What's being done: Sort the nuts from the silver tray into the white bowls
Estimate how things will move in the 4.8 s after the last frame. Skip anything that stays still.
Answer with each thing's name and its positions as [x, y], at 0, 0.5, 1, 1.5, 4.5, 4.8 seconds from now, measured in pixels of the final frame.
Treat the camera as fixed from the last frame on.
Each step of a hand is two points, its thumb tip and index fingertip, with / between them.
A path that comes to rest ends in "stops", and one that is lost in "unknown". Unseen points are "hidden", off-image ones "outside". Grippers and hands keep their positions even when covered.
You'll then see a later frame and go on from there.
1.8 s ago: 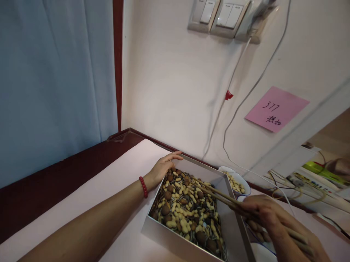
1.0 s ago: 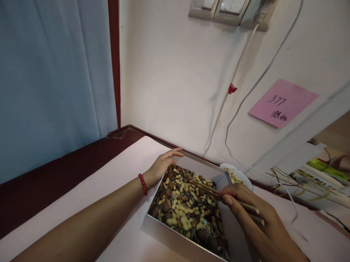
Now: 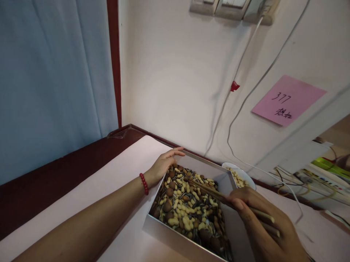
pair of wooden chopsticks: [230, 202] [244, 210] [228, 197] [226, 196] [308, 256] [262, 228]
left hand: [176, 162]/[185, 157] [177, 162]/[186, 157] [176, 162]/[185, 157] [176, 162]/[186, 157] [182, 159]/[187, 155] [183, 159]/[188, 155]
right hand: [237, 204]/[230, 205] [248, 209]/[237, 208] [228, 196]/[224, 200] [228, 198]/[224, 201] [311, 258]/[288, 247] [266, 228]/[252, 228]

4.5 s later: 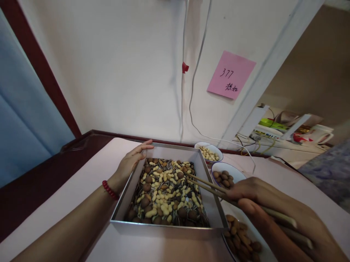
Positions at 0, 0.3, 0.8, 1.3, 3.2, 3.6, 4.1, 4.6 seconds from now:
pair of wooden chopsticks: [241, 203] [214, 193] [219, 192] [221, 193] hidden [316, 200] [242, 213] [231, 208]
right hand: [242, 204]/[229, 202] [216, 192]/[208, 196] [220, 190]/[212, 197] [224, 189]/[220, 202] unknown

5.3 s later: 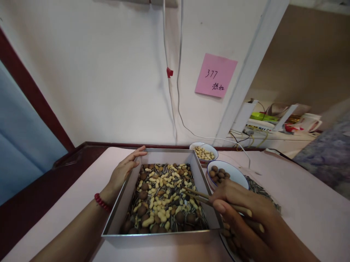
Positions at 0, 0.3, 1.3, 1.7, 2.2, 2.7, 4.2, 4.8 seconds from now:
pair of wooden chopsticks: [220, 205] [252, 202] [220, 204] [219, 205] [227, 206] hidden [222, 204] hidden
right hand: [219, 199]/[224, 221] [261, 192]/[243, 199] [219, 199]/[220, 217] [217, 204]/[218, 221] [228, 199]/[232, 223] unknown

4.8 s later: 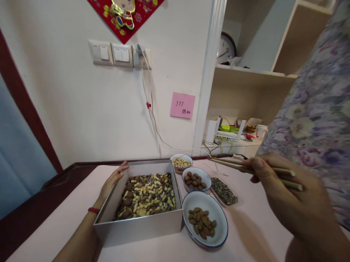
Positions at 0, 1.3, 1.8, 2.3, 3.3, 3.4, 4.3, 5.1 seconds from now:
pair of wooden chopsticks: [253, 170] [170, 203] [177, 198] [248, 173] [170, 205] [170, 205] [248, 178] [170, 207]
striped sunflower seed: hidden hidden [148, 203] [218, 173] hidden hidden hidden hidden
right hand: [250, 161]/[242, 167] [166, 196]/[173, 210] [178, 189]/[185, 205] [246, 166]/[245, 170] [167, 197]/[174, 212] [167, 197]/[175, 212] [243, 177]/[243, 175] [167, 201]/[171, 217]

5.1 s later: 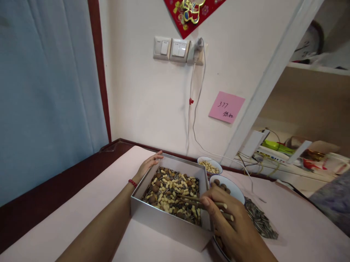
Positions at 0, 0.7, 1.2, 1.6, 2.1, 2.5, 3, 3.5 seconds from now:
pair of wooden chopsticks: [207, 204] [202, 207] [202, 207] [201, 208] [259, 212] [236, 204] [216, 197] [205, 196]
right hand: [206, 197]/[206, 213] [202, 200]/[204, 218] [201, 203]/[201, 218] [201, 202]/[202, 218] [262, 209]/[252, 213] unknown

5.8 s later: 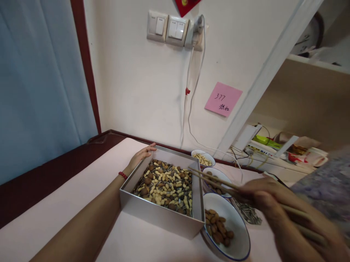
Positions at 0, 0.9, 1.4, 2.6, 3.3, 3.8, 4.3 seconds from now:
pair of wooden chopsticks: hidden [201, 186] [198, 187] [228, 195] [207, 192] [223, 198] [245, 205]

